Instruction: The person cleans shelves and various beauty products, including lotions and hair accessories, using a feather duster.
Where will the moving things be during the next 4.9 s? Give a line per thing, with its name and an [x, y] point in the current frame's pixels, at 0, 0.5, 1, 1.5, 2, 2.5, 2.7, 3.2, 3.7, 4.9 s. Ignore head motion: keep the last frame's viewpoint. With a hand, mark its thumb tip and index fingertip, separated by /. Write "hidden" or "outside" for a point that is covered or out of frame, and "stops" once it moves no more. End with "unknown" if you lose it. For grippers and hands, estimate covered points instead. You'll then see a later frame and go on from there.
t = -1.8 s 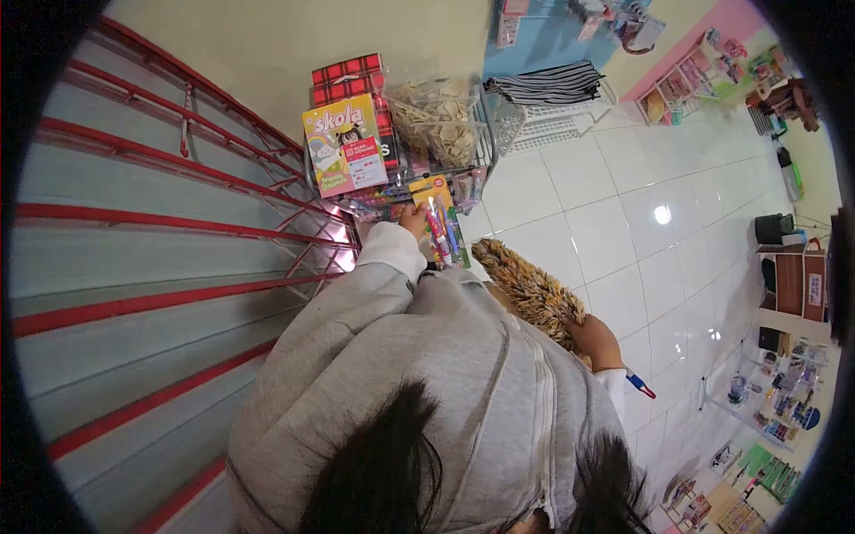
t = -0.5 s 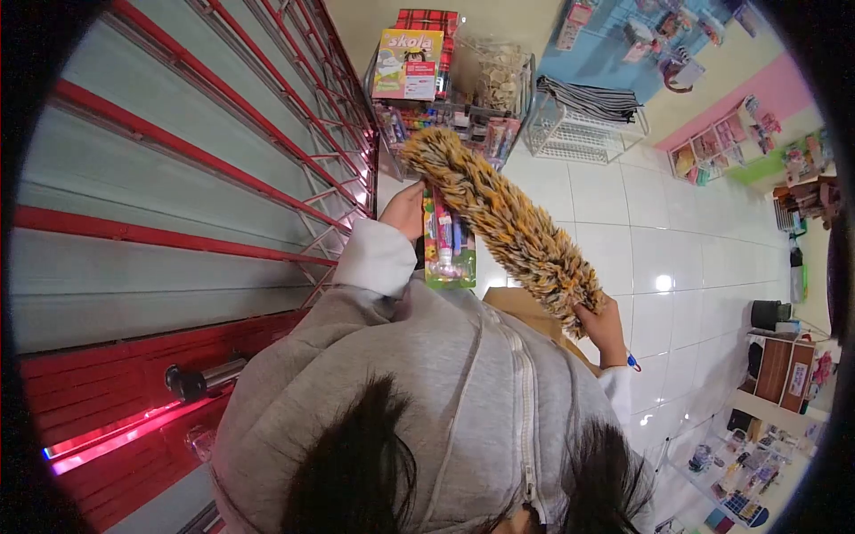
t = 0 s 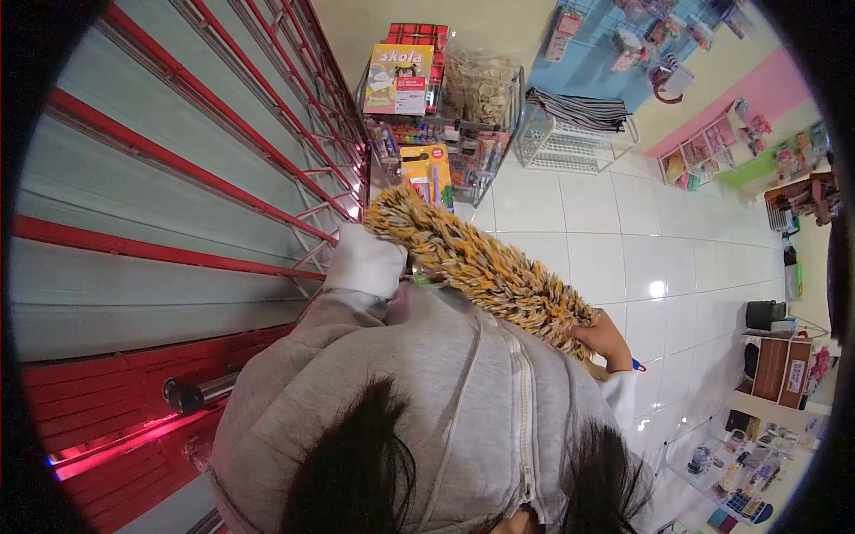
brown and yellow feather duster: [488, 271] [553, 196] [505, 221] [482, 266] [487, 236] [539, 231] [581, 203] [472, 271] [643, 198] [604, 194]
yellow and green toothbrush pack: [429, 194] [441, 216] [466, 247] [454, 211] [463, 255] [478, 253] [476, 244] [443, 189] [435, 148] [454, 148]
left hand: [410, 181]/[429, 178] [442, 181]/[458, 185] [449, 196]/[476, 208] [425, 192]/[466, 197] [441, 187]/[486, 198] [458, 201]/[505, 222] [450, 199]/[504, 214] [415, 162]/[464, 164] [464, 171]/[434, 142] [474, 158]/[460, 151]
right hand: [565, 329]/[564, 316] [583, 297]/[579, 294] [550, 303]/[555, 298] [561, 327]/[558, 320] [572, 292]/[568, 292] [591, 300]/[593, 305] [602, 293]/[599, 293] [563, 320]/[565, 321] [626, 299]/[627, 298] [591, 290]/[592, 293]

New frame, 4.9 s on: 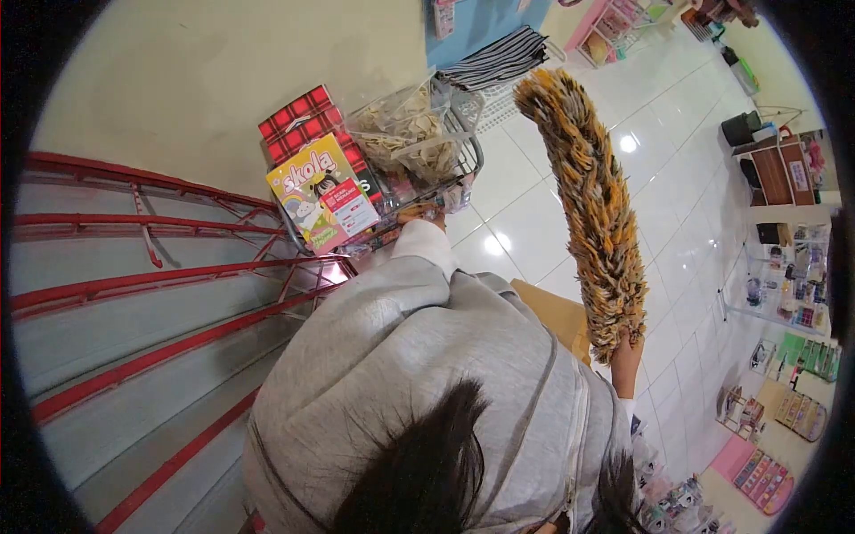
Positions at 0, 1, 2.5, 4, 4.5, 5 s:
brown and yellow feather duster: [596, 211] [601, 225] [614, 245] [568, 305] [565, 325] [579, 292]
pink and blue toothbrush pack: [460, 195] [460, 195] [466, 218] [524, 323] [509, 300] [510, 297]
left hand: [442, 212]/[422, 210] [465, 200]/[450, 195] [453, 200]/[447, 205] [494, 284]/[522, 275] [486, 295]/[506, 282] [491, 287]/[493, 278]
right hand: [621, 326]/[621, 319] [614, 336]/[614, 333] [643, 325]/[637, 325] [632, 339]/[634, 332] [631, 350]/[634, 338] [633, 334]/[637, 327]

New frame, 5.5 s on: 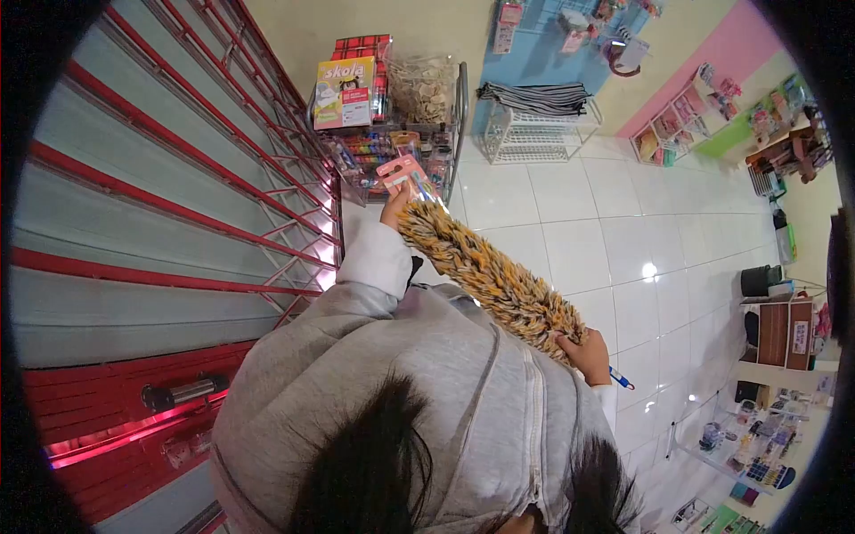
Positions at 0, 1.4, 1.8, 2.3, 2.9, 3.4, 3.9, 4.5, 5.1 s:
brown and yellow feather duster: [494, 278] [494, 283] [515, 269] [485, 261] [520, 265] [513, 250] [506, 239] [494, 239] [426, 231]
pink and blue toothbrush pack: [418, 194] [385, 200] [395, 197] [425, 176] [438, 160] [441, 162] [438, 151] stops
left hand: [406, 184]/[419, 186] [365, 186]/[369, 186] [387, 189]/[385, 186] [420, 169]/[419, 168] [443, 146]/[439, 144] [443, 144]/[438, 144] [437, 159]/[436, 163] [356, 211]/[365, 210] [328, 229]/[320, 226]
right hand: [557, 334]/[567, 336] [554, 334]/[564, 337] [559, 314]/[576, 322] [537, 312]/[548, 321] [538, 322]/[545, 344] [523, 304]/[530, 334] [519, 293]/[527, 324] [526, 292]/[545, 286] [485, 263]/[482, 243]

